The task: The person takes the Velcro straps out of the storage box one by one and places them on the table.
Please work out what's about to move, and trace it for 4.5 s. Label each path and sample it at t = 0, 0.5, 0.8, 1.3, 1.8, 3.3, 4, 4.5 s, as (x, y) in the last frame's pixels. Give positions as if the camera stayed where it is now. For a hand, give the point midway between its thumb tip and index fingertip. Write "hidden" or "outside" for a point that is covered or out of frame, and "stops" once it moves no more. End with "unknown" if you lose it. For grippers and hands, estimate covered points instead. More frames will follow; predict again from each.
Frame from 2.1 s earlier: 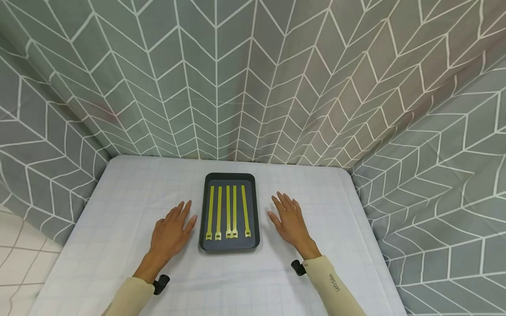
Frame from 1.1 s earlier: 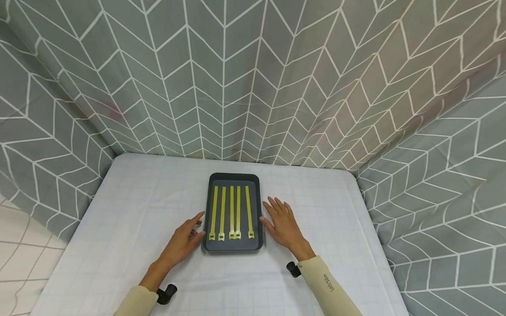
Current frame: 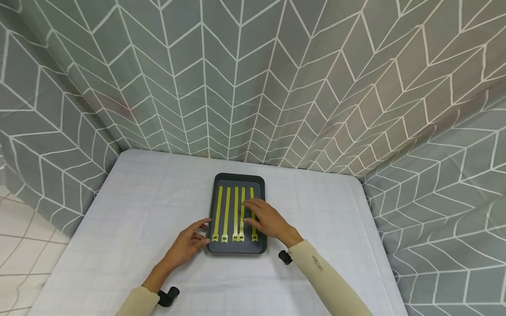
yellow Velcro strap: (218, 213) (218, 213) (218, 213) (216, 216) (217, 217) (216, 214) (222, 195) (236, 186)
right hand: (241, 214) (225, 214) (219, 214) (213, 218) (213, 220) (212, 214) (219, 196) (236, 187)

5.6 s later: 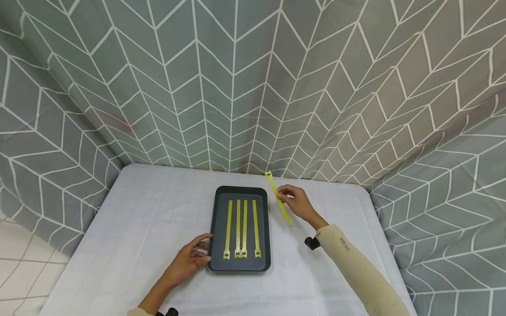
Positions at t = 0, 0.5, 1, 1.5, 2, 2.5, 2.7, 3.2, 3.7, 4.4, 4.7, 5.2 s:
yellow Velcro strap: (278, 198) (286, 207) (292, 218) (304, 226) (311, 229) (311, 229) (311, 229) (306, 226) stops
right hand: (275, 195) (284, 203) (291, 215) (302, 222) (308, 226) (310, 227) (310, 227) (310, 224) (299, 215) (275, 211) (269, 211) (256, 211)

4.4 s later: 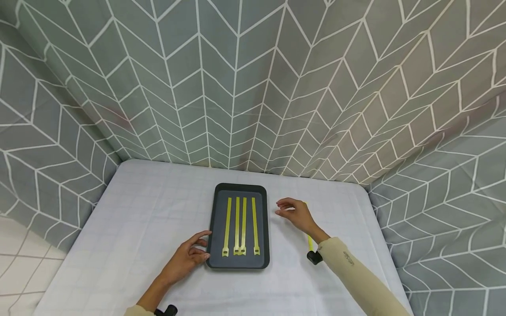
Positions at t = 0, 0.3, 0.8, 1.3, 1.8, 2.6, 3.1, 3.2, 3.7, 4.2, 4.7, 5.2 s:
yellow Velcro strap: (228, 226) (228, 226) (228, 226) (228, 226) (228, 226) (228, 226) (227, 227) (227, 227) (227, 227) (226, 226) (221, 218) (229, 205)
right hand: (275, 210) (268, 209) (256, 209) (241, 212) (229, 225) (222, 231) (222, 231) (222, 232) (222, 234) (222, 231) (218, 221) (223, 211)

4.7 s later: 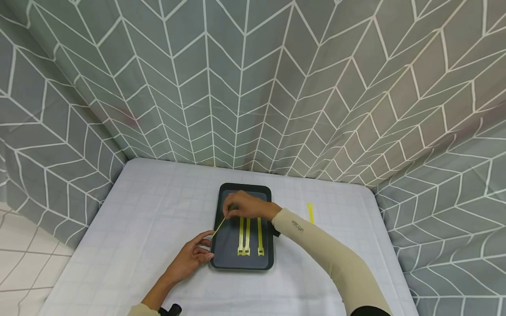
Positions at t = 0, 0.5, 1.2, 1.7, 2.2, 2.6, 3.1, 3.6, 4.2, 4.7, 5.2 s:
yellow Velcro strap: (225, 218) (233, 205) (250, 201) (268, 200) (284, 209) (289, 219) (300, 225) (301, 227) stops
right hand: (223, 221) (228, 211) (244, 199) (263, 196) (281, 204) (287, 212) (299, 219) (301, 221) (302, 224) (302, 223) (301, 218)

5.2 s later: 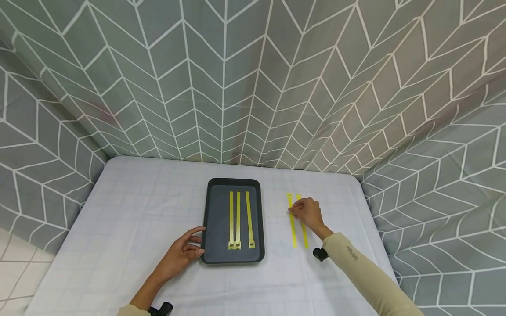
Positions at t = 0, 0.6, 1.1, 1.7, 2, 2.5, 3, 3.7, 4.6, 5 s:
yellow Velcro strap: (232, 219) (232, 219) (232, 219) (232, 219) (232, 219) (230, 221) (230, 222) (226, 223) (225, 208) (232, 202)
right hand: (290, 210) (276, 205) (256, 205) (233, 218) (227, 222) (225, 226) (227, 227) (224, 225) (222, 212) (229, 207)

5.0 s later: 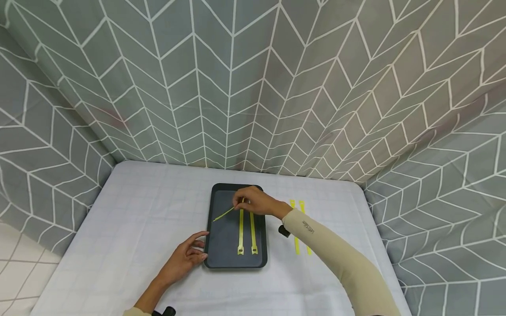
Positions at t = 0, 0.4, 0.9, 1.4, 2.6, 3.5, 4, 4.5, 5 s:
yellow Velcro strap: (236, 206) (244, 199) (269, 202) (274, 209) (286, 222) stops
right hand: (232, 211) (243, 203) (264, 200) (271, 205) (286, 220) (286, 223) (285, 223) (285, 213) (275, 207)

